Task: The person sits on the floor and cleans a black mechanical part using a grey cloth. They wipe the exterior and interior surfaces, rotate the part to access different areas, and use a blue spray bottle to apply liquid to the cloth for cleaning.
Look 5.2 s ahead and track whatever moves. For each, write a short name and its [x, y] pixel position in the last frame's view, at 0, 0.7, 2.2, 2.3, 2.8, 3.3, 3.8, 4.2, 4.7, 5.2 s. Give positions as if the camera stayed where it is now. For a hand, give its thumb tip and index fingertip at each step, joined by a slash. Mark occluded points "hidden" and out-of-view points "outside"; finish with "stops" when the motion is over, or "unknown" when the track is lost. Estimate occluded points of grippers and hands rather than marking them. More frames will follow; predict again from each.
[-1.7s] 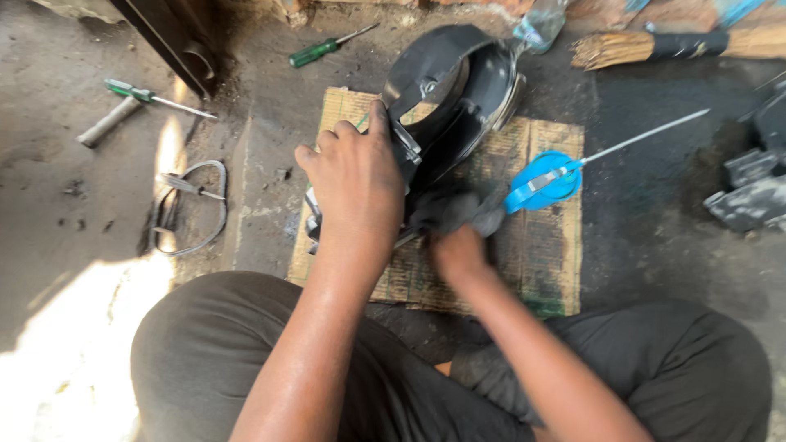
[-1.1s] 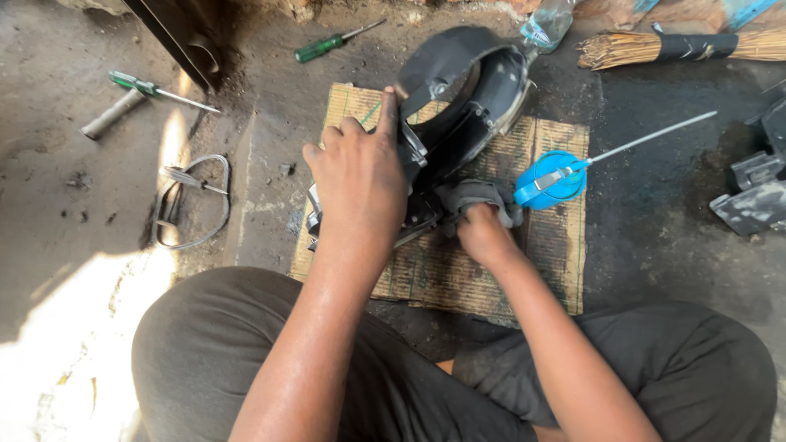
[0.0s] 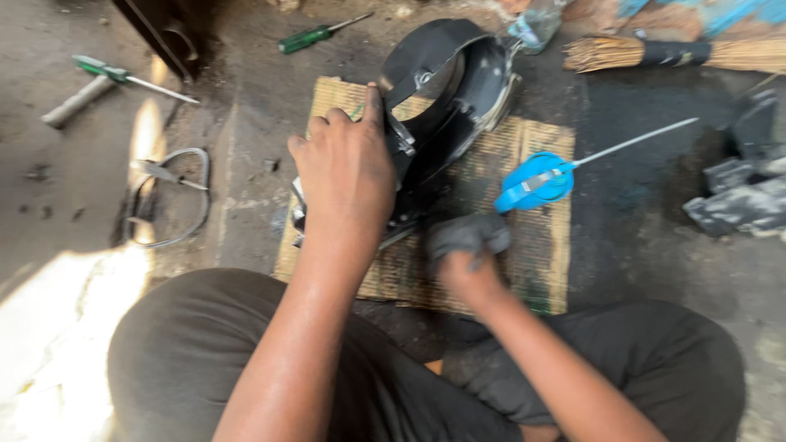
black plastic fan housing: [420, 133] [414, 134] [418, 136] [421, 134] [424, 145] [419, 154] [426, 157] stops
grey cloth: [468, 237] [440, 255] [441, 208] [437, 196] [468, 181] [466, 188] [472, 183] [468, 190] [481, 174] [458, 197]
left hand: [362, 136]/[368, 81] [360, 139]/[363, 81] [353, 151]/[371, 88] [360, 145]/[374, 90] [364, 155]/[377, 107] [353, 148]/[373, 99] [350, 154]/[376, 102] [353, 152]/[374, 104] [354, 158]/[379, 107] [361, 157]/[380, 107]
right hand: [452, 255]/[444, 252] [424, 278]/[419, 255] [422, 220]/[414, 229] [414, 210]/[410, 205] [431, 190]/[431, 178] [442, 203]/[441, 193] [445, 193]/[448, 188] [443, 204]/[440, 203] [453, 185]/[448, 198] [434, 211]/[431, 197]

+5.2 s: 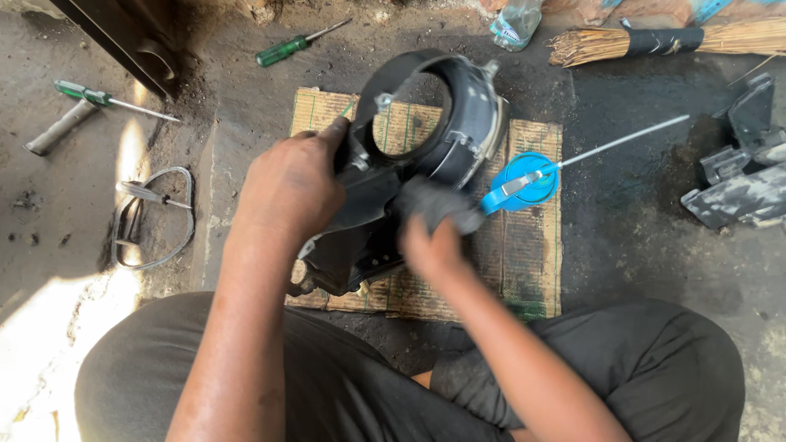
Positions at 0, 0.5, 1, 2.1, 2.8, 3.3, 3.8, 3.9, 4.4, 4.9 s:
black plastic fan housing: [391, 169] [388, 175] [393, 179] [353, 179] [375, 218] [356, 179] [378, 135] [373, 129] [375, 113] [396, 116]
grey cloth: [440, 205] [426, 223] [436, 231] [431, 223] [435, 235] [431, 242] [415, 253] [395, 256] [415, 239] [433, 220]
left hand: [322, 174]/[341, 120] [316, 173]/[335, 119] [321, 168]/[326, 97] [383, 82]/[325, 27] [281, 251]/[239, 278] [340, 83]/[303, 78] [296, 82]/[300, 5] [304, 73]/[304, 14] [332, 72]/[333, 47] [328, 65]/[336, 47]
right hand: [415, 221]/[412, 205] [414, 232]/[413, 224] [411, 250]/[404, 246] [417, 250]/[415, 240] [423, 258]/[413, 241] [413, 271]/[395, 262] [400, 274]/[392, 264] [391, 283]/[382, 267] [394, 261]/[394, 272] [407, 240]/[406, 237]

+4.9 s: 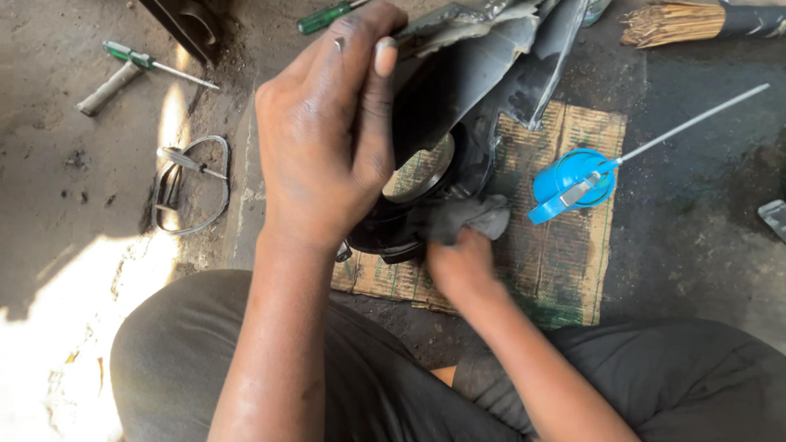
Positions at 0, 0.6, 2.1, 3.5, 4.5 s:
black plastic fan housing: [452, 117] [443, 116] [423, 116] [406, 105] [387, 106]
grey cloth: [462, 219] [476, 209] [487, 198] [467, 198] [465, 195]
left hand: [378, 49]/[391, 28] [367, 52]/[379, 40] outside/[320, 4] outside outside
right hand: [432, 236]/[431, 233] [448, 231]/[449, 230] [457, 236]/[457, 234] [442, 233]/[441, 231] [444, 208]/[441, 202]

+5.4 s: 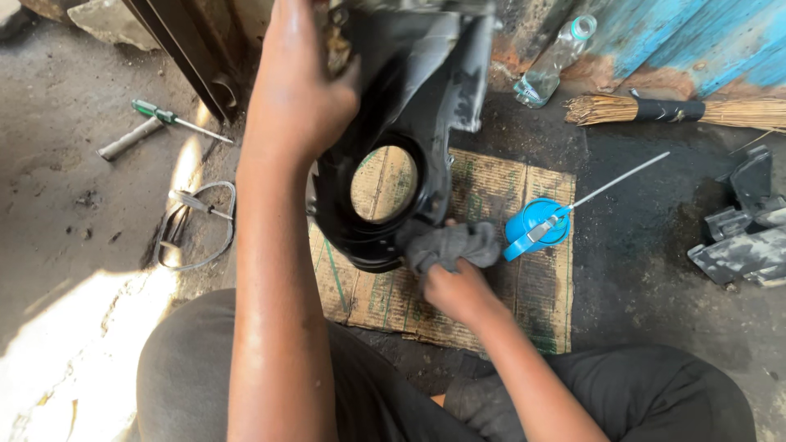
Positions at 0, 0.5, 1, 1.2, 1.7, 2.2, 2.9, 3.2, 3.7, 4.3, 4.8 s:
black plastic fan housing: [393, 129] [399, 149] [450, 175] [441, 188] [434, 200] [441, 195] [447, 194] [439, 202] [453, 190] [449, 192] [478, 193]
grey cloth: [451, 246] [411, 246] [416, 259] [410, 272] [394, 280] [417, 243] [427, 234] [394, 270] [430, 228] [389, 249] [433, 220]
left hand: [356, 66]/[321, 3] [387, 127]/[367, 59] [441, 146]/[449, 88] [442, 146]/[431, 123] [453, 153]/[457, 125] [465, 151]/[448, 130] [482, 164]/[460, 125] [488, 161]/[453, 124] [486, 159]/[453, 120] [491, 160]/[449, 123] [483, 182]/[477, 123]
right hand: [432, 271]/[427, 257] [398, 277]/[396, 268] [395, 280]/[398, 284] [394, 297]/[394, 294] [361, 303]/[360, 296] [403, 249]/[405, 241] [409, 244]/[418, 209] [357, 294]/[356, 296] [422, 234]/[424, 212] [368, 274]/[356, 267] [403, 229]/[403, 223]

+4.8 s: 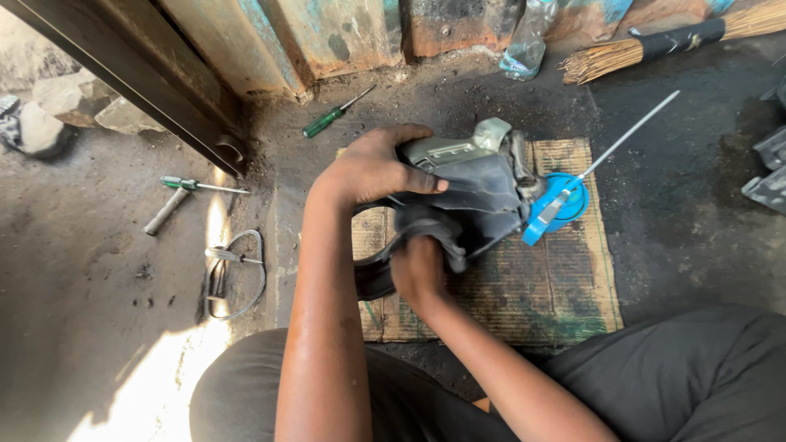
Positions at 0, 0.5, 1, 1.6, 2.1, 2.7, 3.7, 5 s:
black plastic fan housing: [442, 204] [436, 206] [431, 211] [430, 209] [431, 209] [425, 214] [426, 201] [422, 223]
grey cloth: [430, 233] [397, 236] [420, 249] [386, 238] [415, 254] [401, 248] [353, 253] [377, 241]
left hand: [439, 194]/[428, 134] [443, 193]/[427, 138] [436, 193]/[423, 140] [439, 187]/[419, 136] [440, 186]/[418, 136] [432, 189]/[423, 135] [405, 161]/[409, 134] [435, 185]/[435, 153]
right hand: [401, 249]/[401, 243] [359, 254]/[360, 247] [391, 261]/[393, 259] [344, 267]/[344, 256] [382, 275]/[386, 270] [363, 273]/[364, 274] [368, 269]/[367, 263] [344, 271]/[343, 266]

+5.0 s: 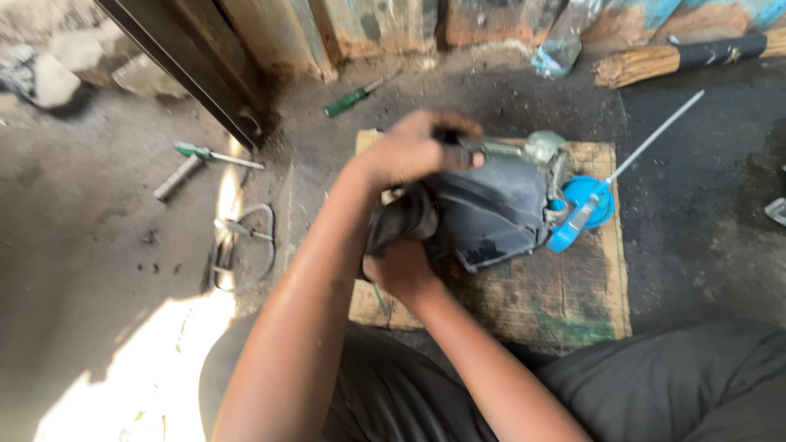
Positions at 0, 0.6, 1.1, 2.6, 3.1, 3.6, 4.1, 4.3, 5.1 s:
black plastic fan housing: [454, 203] [446, 206] [439, 204] [407, 202] [413, 216] [414, 221] [408, 235] stops
grey cloth: [400, 219] [475, 255] [430, 264] [489, 265] [487, 262] [509, 243] [498, 251] [458, 260] [441, 254]
left hand: [476, 164]/[476, 132] [425, 182]/[422, 123] [388, 161]/[401, 128] [350, 150]/[346, 133] [351, 176]/[342, 146] [363, 206]/[346, 151] [412, 233]/[363, 138] [414, 236]/[364, 137] [416, 233]/[363, 147]
right hand: [364, 245]/[363, 240] [462, 282]/[461, 277] [414, 307]/[424, 307] [457, 285]/[476, 289] [463, 294]/[474, 288] [472, 274]/[491, 283] [454, 271]/[473, 282] [425, 288]/[439, 289] [427, 285]/[434, 287]

